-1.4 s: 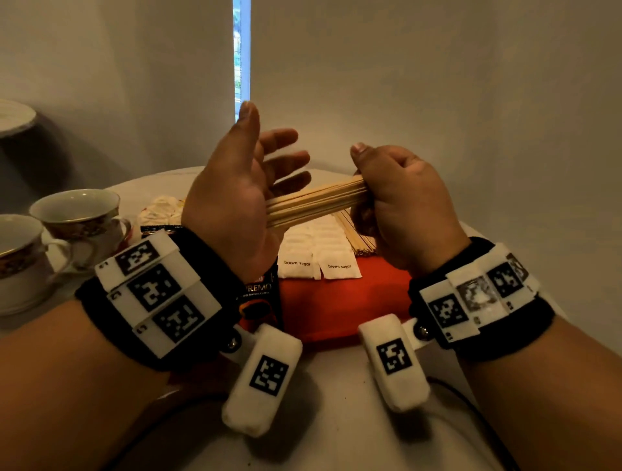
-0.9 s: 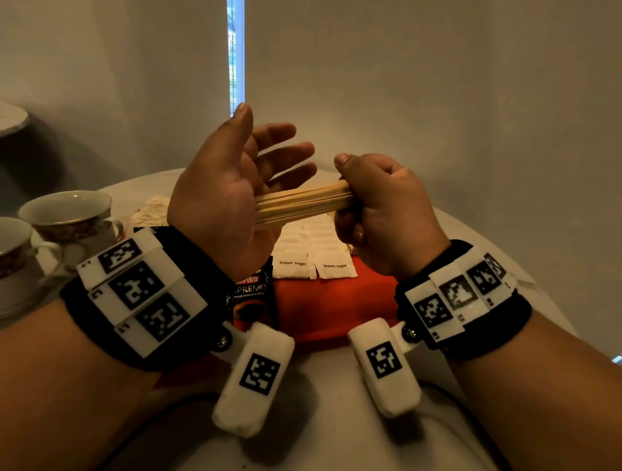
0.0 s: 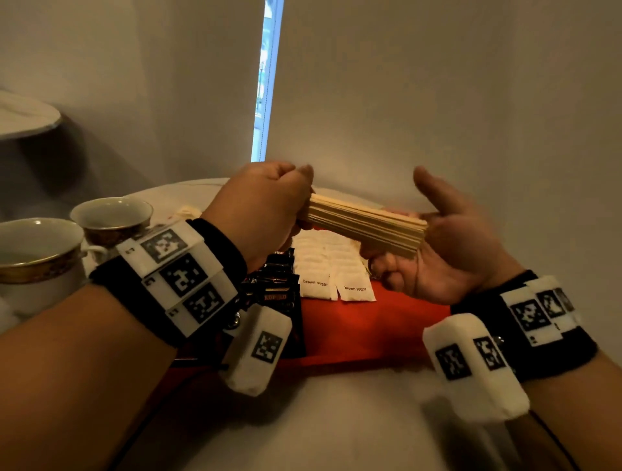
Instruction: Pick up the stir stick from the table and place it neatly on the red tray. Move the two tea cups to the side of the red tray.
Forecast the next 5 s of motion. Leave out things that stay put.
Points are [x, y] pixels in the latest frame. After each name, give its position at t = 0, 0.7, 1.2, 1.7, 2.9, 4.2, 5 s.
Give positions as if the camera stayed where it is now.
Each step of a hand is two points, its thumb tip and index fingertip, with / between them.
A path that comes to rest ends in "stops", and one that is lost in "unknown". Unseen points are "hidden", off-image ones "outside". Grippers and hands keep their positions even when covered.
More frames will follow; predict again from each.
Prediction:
bundle of wooden stir sticks: [363, 224] [397, 228] [376, 242] [379, 250] [344, 206] stops
red plastic tray: [301, 306] [301, 306] [301, 306] [301, 306] [322, 261] [272, 213] [270, 213]
left hand: [309, 162]/[318, 192] [288, 131]/[314, 171] [286, 139]/[315, 181] [293, 143]/[321, 186] [387, 286]/[393, 320] [256, 208]/[257, 224] [253, 208]/[255, 219]
right hand: [410, 171]/[346, 223] [400, 238]/[396, 245] [374, 240]/[382, 242] [376, 237]/[385, 238] [445, 286]/[447, 290] [365, 242]/[361, 246] [365, 239]/[364, 239]

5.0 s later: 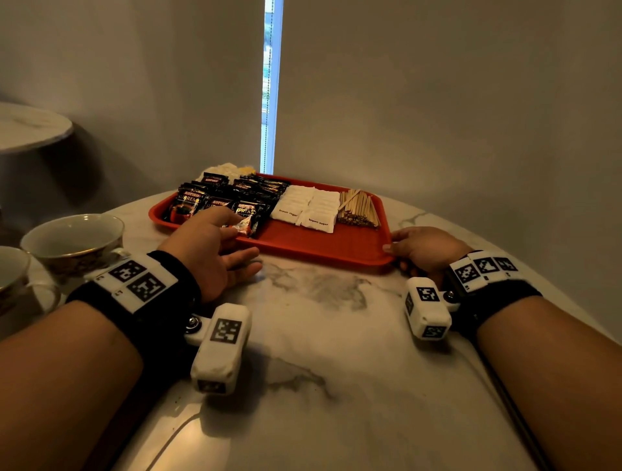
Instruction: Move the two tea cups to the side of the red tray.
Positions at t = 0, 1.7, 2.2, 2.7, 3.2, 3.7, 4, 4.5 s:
white tea cup with patterned band: [76, 249] [76, 249] [68, 244] [242, 205] [482, 220] [485, 233] [483, 233] [479, 233]
white tea cup with patterned band: [14, 286] [14, 286] outside [38, 202] [398, 160] [429, 225] [426, 221] [432, 218]
right hand: [384, 248]/[382, 247] [132, 256]/[158, 265] [110, 252]/[105, 268] [287, 198]/[274, 212] [485, 229]/[473, 229] [482, 237]/[471, 240] [480, 240]/[474, 240] [476, 237]/[473, 241]

